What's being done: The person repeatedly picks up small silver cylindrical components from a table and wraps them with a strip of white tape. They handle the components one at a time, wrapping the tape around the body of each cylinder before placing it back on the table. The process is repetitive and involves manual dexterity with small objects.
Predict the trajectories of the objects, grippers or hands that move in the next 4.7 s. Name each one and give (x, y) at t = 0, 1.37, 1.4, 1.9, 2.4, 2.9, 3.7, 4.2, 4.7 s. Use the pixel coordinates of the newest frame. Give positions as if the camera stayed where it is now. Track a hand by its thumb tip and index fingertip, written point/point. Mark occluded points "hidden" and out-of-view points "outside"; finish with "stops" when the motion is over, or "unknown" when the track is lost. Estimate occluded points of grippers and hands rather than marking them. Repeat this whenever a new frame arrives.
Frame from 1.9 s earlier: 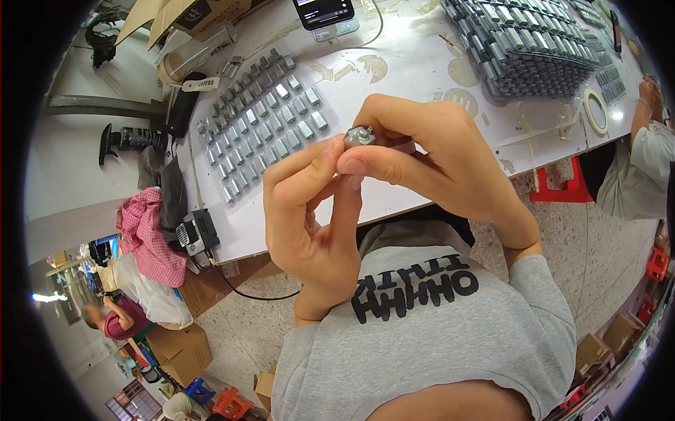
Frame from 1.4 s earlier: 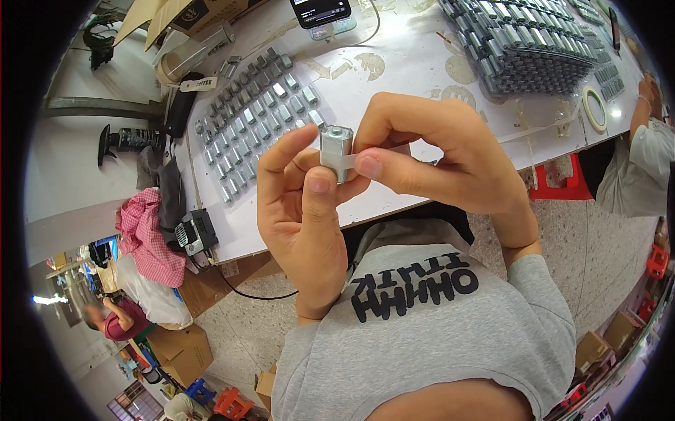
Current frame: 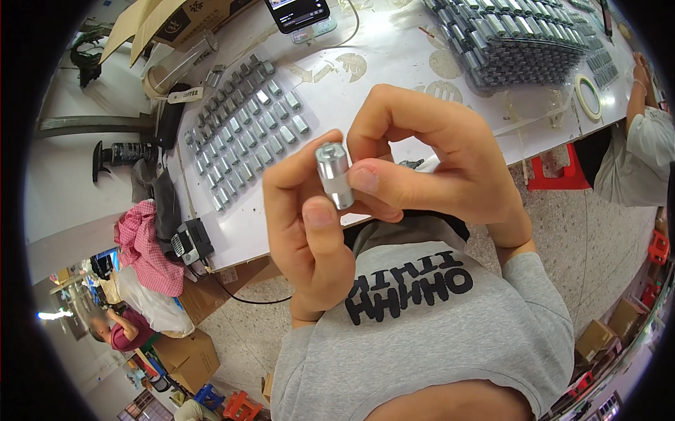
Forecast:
small silver motor: (334, 175) (343, 149) (345, 151) (350, 163) (345, 165) (355, 162) (332, 175) (183, 143) (191, 131)
white tape strip: (345, 182) (355, 161) (357, 163) (358, 171) (361, 172) (367, 170) (357, 180) (352, 185) (356, 171)
left hand: (313, 203)/(316, 137) (355, 174)/(334, 124) (353, 174)/(332, 122) (341, 181)/(327, 125) (311, 184)/(319, 124) (328, 174)/(332, 118) (339, 190)/(353, 166) (189, 140)/(180, 144) (198, 126)/(191, 131)
right hand: (358, 185)/(367, 168) (373, 171)/(376, 159) (375, 174)/(376, 161) (379, 175)/(389, 179) (377, 179)/(386, 172) (384, 170)/(385, 162) (370, 203)/(352, 186) (375, 203)/(366, 189) (372, 192)/(367, 177)

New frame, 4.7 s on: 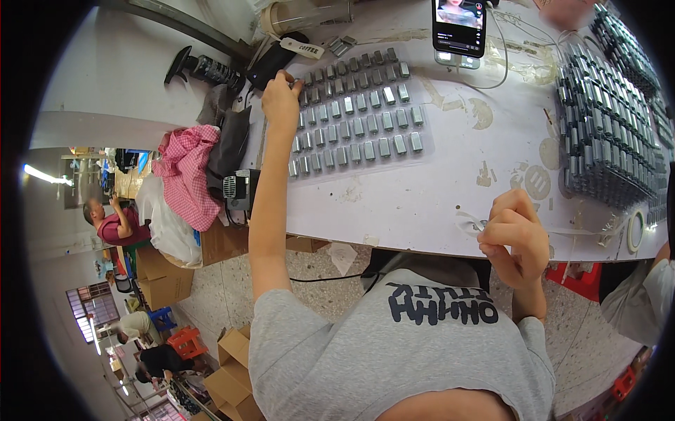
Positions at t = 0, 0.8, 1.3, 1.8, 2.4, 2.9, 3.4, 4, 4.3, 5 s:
small silver motor: hidden hidden hidden hidden (306, 78) (306, 79) (287, 66) (376, 156) (421, 207) (436, 232)
white tape strip: (471, 224) (480, 231) (495, 236) (512, 243) (494, 263) (489, 260) (503, 254) (466, 237) (444, 239) (432, 259)
left hand: (300, 83)/(290, 82) (296, 87)/(290, 85) (294, 75)/(298, 65) (421, 22)/outside (303, 83)/(308, 74) (305, 80)/(305, 71) (287, 69)/(290, 59) (368, 163)/(385, 158) (417, 224)/(417, 197) (444, 254)/(432, 193)
right hand: (473, 246)/(481, 236) (479, 253)/(488, 247) (510, 261)/(513, 261) (506, 281)/(509, 255) (488, 257)/(485, 255) (486, 256)/(483, 251) (500, 247)/(494, 242) (477, 232)/(471, 218) (463, 235)/(457, 232) (445, 267)/(461, 262)

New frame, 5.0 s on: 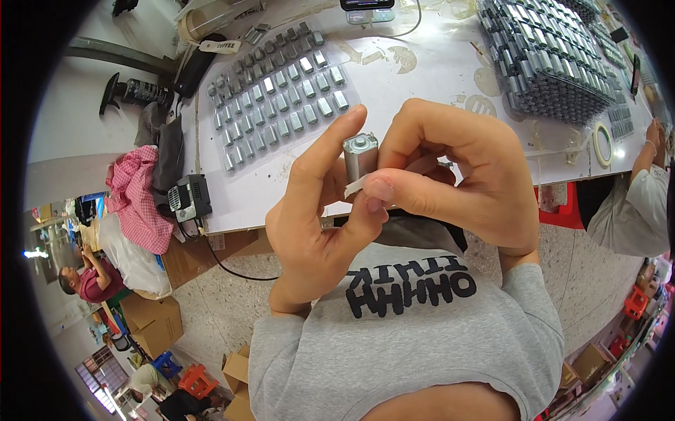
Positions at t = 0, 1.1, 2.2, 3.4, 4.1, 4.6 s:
small silver motor: (361, 160) (362, 158) (370, 163) (387, 152) (402, 151) (409, 159)
white tape strip: (359, 185) (379, 161) (381, 167) (394, 161) (419, 156) (422, 162)
left hand: (380, 185)/(340, 116) (378, 184)/(353, 118) (385, 187)/(351, 125) (379, 171)/(376, 114) (412, 178)/(395, 107) (430, 185)/(396, 113)
right hand: (376, 189)/(396, 181) (404, 159)/(405, 164) (409, 162)/(420, 161) (406, 169)/(422, 164) (439, 155)/(438, 159) (443, 164)/(447, 168)

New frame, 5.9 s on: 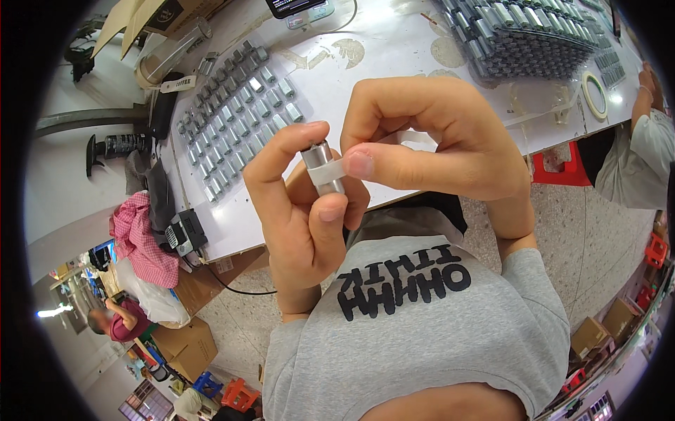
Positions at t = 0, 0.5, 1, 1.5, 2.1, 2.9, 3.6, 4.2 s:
small silver motor: (323, 169) (340, 132) (334, 155) (326, 148) (338, 146) (340, 140) (330, 161) (182, 126)
white tape strip: (333, 169) (330, 148) (336, 159) (331, 156) (335, 152) (344, 162) (373, 135) (389, 120)
left hand: (328, 203)/(301, 124) (336, 150)/(315, 98) (325, 166)/(330, 125) (310, 163)/(315, 104) (305, 160)/(287, 117) (346, 171)/(295, 124) (356, 161)/(373, 160) (194, 127)/(188, 124)
right hand: (354, 168)/(363, 170) (353, 152)/(357, 144) (363, 165)/(359, 158) (356, 156)/(373, 147) (353, 155)/(356, 155) (364, 162)/(365, 154) (384, 172)/(374, 162) (395, 125)/(395, 121)

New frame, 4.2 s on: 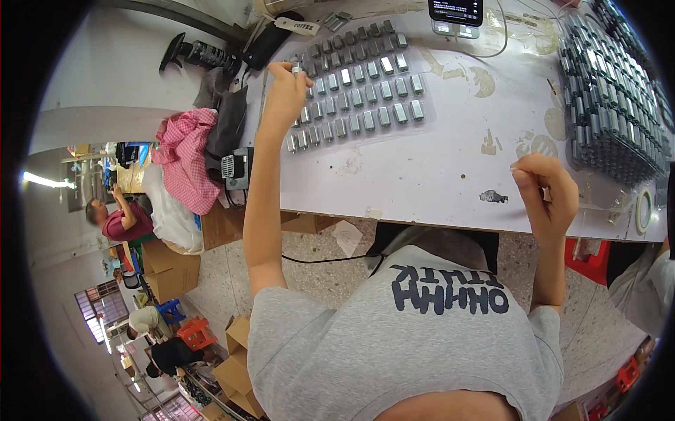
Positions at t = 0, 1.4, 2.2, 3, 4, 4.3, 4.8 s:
small silver motor: hidden hidden (314, 70) (474, 192) (481, 168) (476, 171) (487, 184)
white tape strip: (514, 166) (501, 159) (523, 179) (472, 209) (480, 187) (481, 182) (511, 186)
left hand: (302, 72)/(295, 67) (304, 58)/(302, 48) (314, 77)/(312, 70) (469, 216)/(470, 154) (462, 188)/(465, 150) (468, 190)/(463, 137) (468, 198)/(487, 151)
right hand: (515, 172)/(519, 170) (503, 162)/(505, 160) (523, 193)/(522, 177) (481, 226)/(486, 222) (483, 192)/(491, 183) (495, 200)/(494, 192) (497, 202)/(505, 197)

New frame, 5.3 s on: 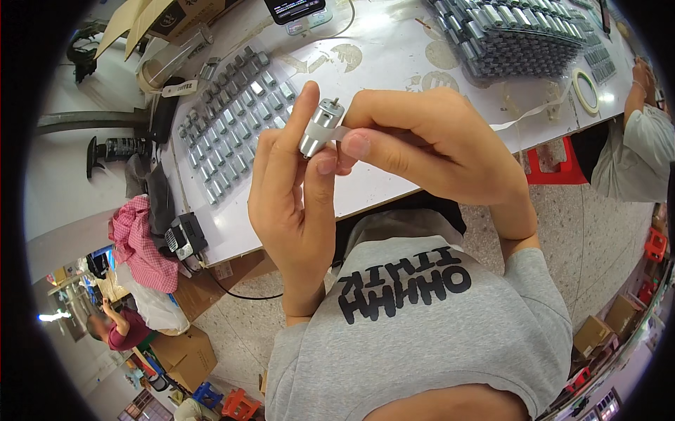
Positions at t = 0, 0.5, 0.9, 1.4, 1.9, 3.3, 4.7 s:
small silver motor: (321, 128) (334, 123) (329, 135) (335, 137) (351, 130) (344, 124) (372, 133)
white tape strip: (337, 133) (341, 127) (338, 147) (359, 133) (367, 136) (373, 141) (401, 131)
left hand: (324, 146)/(326, 122) (340, 147)/(317, 92) (331, 150)/(314, 119) (327, 159)/(307, 104) (365, 158)/(325, 92) (369, 148)/(323, 92) (355, 156)/(342, 89)
right hand: (354, 155)/(362, 146) (363, 150)/(369, 142) (357, 160)/(363, 158) (359, 155)/(374, 149) (380, 150)/(386, 144) (403, 158)/(419, 156) (392, 147)/(413, 153)

